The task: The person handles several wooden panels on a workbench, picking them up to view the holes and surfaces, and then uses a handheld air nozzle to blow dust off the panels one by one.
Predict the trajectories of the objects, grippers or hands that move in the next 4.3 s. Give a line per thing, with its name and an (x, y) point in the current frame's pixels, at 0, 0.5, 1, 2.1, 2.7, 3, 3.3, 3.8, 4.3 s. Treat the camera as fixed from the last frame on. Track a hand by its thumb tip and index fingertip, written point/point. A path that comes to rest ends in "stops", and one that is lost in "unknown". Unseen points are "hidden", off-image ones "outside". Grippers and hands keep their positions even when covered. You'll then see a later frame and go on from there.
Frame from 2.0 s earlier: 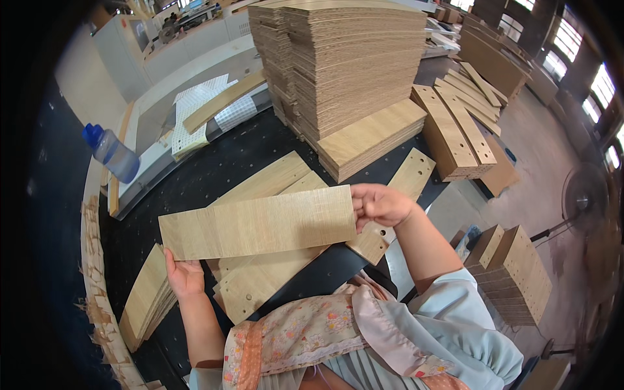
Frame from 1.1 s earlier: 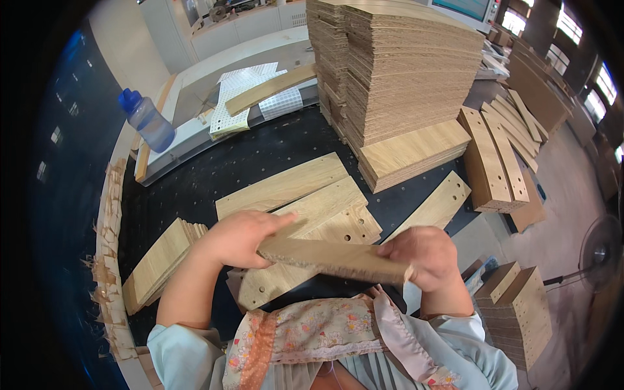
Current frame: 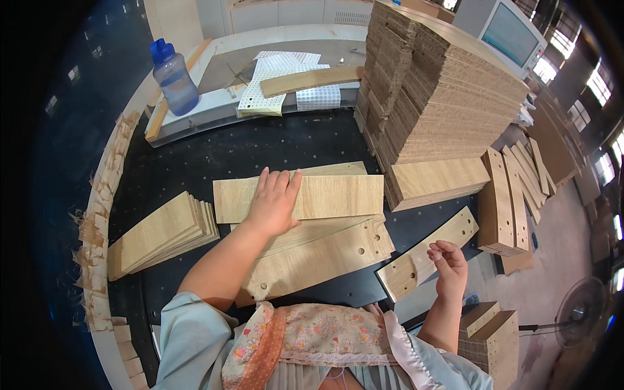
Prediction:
plain wooden panels: (300, 198) (293, 194) (288, 185) (339, 177) (348, 221) (336, 232) (324, 233) (309, 242) (308, 250)
left hand: (296, 220)/(298, 172) (297, 214)/(296, 170) (288, 210)/(278, 168) (313, 212)/(311, 155) (217, 224)/(221, 201) (245, 237)/(264, 229) (224, 245)/(240, 234) (195, 257)/(200, 250) (211, 274)/(212, 262)
right hand: (435, 255)/(438, 243) (422, 252)/(423, 242) (417, 254)/(418, 244) (361, 241)/(366, 213) (377, 239)/(373, 219) (370, 241)/(356, 228) (377, 274)/(368, 277) (377, 233)/(383, 208) (370, 244)/(378, 219)

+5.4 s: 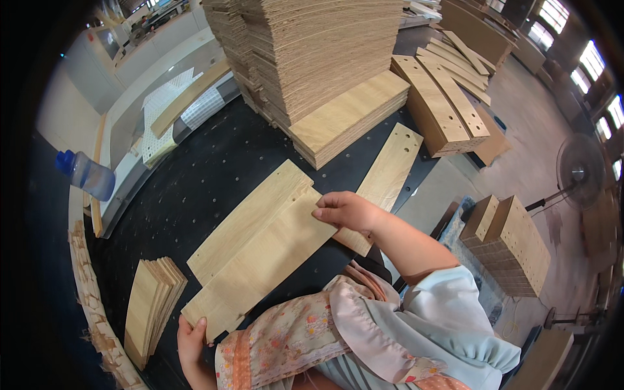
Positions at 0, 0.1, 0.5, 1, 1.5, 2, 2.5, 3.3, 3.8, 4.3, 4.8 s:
plain wooden panels: (263, 261) (268, 260) (273, 255) (270, 258) (228, 293) stops
scratched wooden panel with drilled holes: (384, 182) (384, 182) (384, 182) (379, 187) (388, 204) (394, 188) (383, 174) (272, 191) (291, 191) (289, 188) (254, 191)
left hand: (207, 325)/(196, 310) (207, 321)/(192, 311) (263, 304)/(243, 259) (262, 302)/(243, 258) (258, 301)/(243, 259) (256, 303)/(240, 259) (261, 300)/(241, 255) (278, 249)/(273, 223) (300, 260)/(290, 226) (293, 249)/(288, 225) (247, 230)/(252, 215)
right hand: (313, 213)/(319, 220) (314, 215)/(319, 221) (322, 214)/(322, 217) (366, 240)/(364, 249) (393, 235)/(390, 221) (396, 232)/(397, 214) (384, 228)/(386, 210) (304, 225)/(302, 224) (317, 179)/(320, 200) (314, 207)/(304, 185) (304, 243)/(282, 201)

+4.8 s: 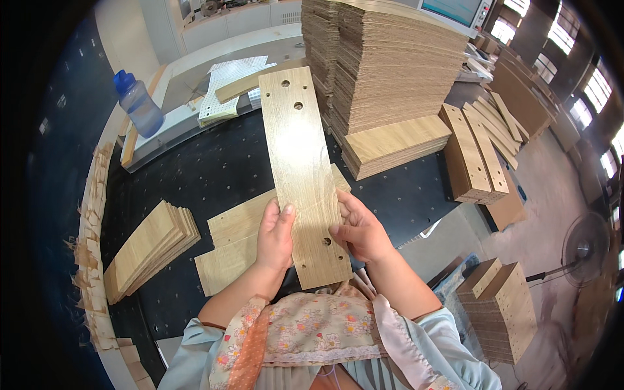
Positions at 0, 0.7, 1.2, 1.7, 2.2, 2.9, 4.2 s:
left hand: (289, 204)/(296, 195) (264, 202)/(291, 190) (269, 201)/(292, 190) (277, 203)/(294, 193) (280, 206)/(298, 195) (301, 217)/(305, 199) (302, 220)/(308, 200)

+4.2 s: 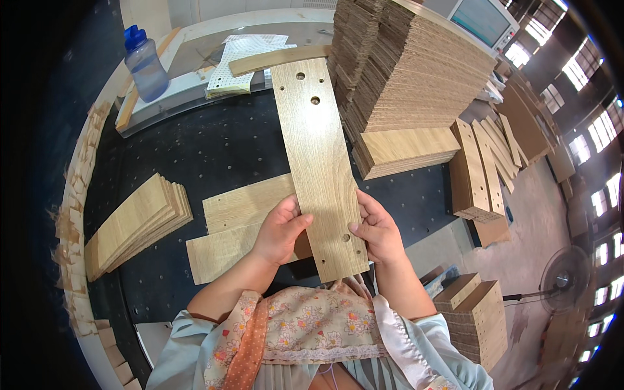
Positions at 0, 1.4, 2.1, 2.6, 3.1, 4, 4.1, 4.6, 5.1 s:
scratched wooden panel with drilled holes: (319, 169) (322, 167) (324, 164) (329, 168) (365, 185) (416, 223) stops
left hand: (312, 215)/(319, 194) (311, 202)/(319, 187) (314, 200)/(322, 187) (310, 206)/(324, 192) (300, 227)/(306, 198) (281, 267)/(289, 217) (277, 269)/(285, 217) (264, 271)/(273, 222) (265, 269)/(274, 222)
right hand: (351, 227)/(347, 191) (353, 220)/(349, 184) (355, 218)/(353, 183) (360, 220)/(356, 185) (394, 251)/(391, 219) (413, 247)/(424, 235) (414, 246)/(427, 235) (428, 240)/(434, 238) (416, 242)/(419, 235)

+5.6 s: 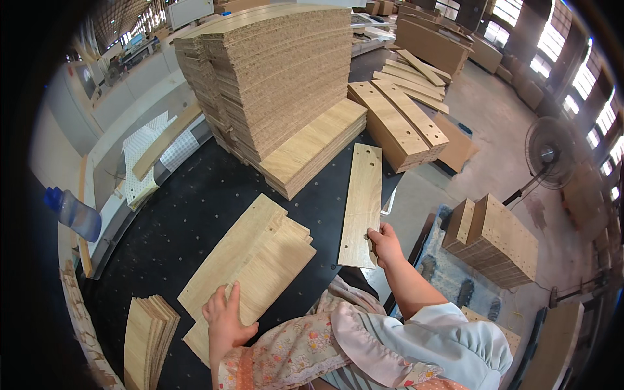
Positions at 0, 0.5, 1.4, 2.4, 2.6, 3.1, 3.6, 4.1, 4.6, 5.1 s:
plain wooden panels: (255, 288) (255, 288) (255, 288) (255, 288) (255, 288) (255, 288) (255, 288) (255, 285) (251, 277) (156, 207)
wooden panel with drilled holes: hidden hidden (140, 216) (156, 211) (162, 207) (165, 208) (199, 218) (199, 229) stops
left hand: (254, 328)/(234, 285) (258, 326)/(237, 286) (260, 324)/(242, 287) (129, 251)/(127, 248) (139, 252)/(136, 251) (163, 232)/(146, 213) (186, 265)/(165, 234) (259, 326)/(237, 279) (247, 324)/(228, 277) (150, 243)/(142, 193)
right hand: (369, 228)/(372, 223) (353, 164)/(370, 145) (354, 172)/(367, 158) (365, 177)/(375, 160) (365, 176)/(375, 159) (363, 176)/(373, 160) (352, 174)/(365, 159) (348, 176)/(361, 160) unknown

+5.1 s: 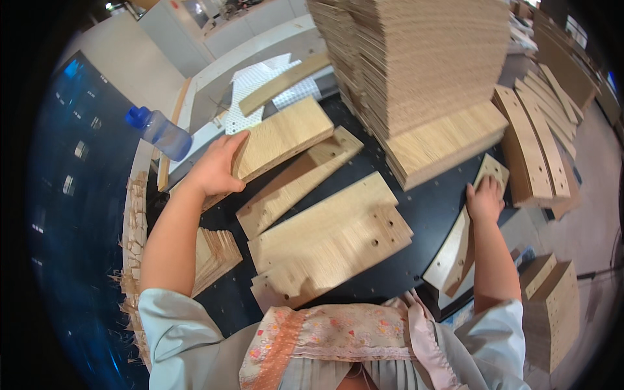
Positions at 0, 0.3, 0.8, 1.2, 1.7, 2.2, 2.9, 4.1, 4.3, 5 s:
plain wooden panels: (258, 151) (236, 173) (211, 182) (210, 184) (194, 187) stops
left hand: (239, 185)/(245, 132) (231, 194)/(236, 156) (211, 188)/(209, 174) (230, 171)/(225, 176) (210, 172)/(202, 187) (220, 167)/(211, 177) (217, 171)/(212, 177) (218, 168)/(209, 182) (219, 168)/(210, 183) (208, 168)/(209, 176)
right hand: (471, 188)/(489, 176) (477, 196)/(493, 183) (486, 195)/(499, 182) (488, 194)/(501, 181) (480, 190)/(499, 182) (484, 191)/(500, 182) (486, 195)/(498, 180) (483, 196)/(497, 181) (483, 196)/(497, 181) (478, 194)/(493, 179)

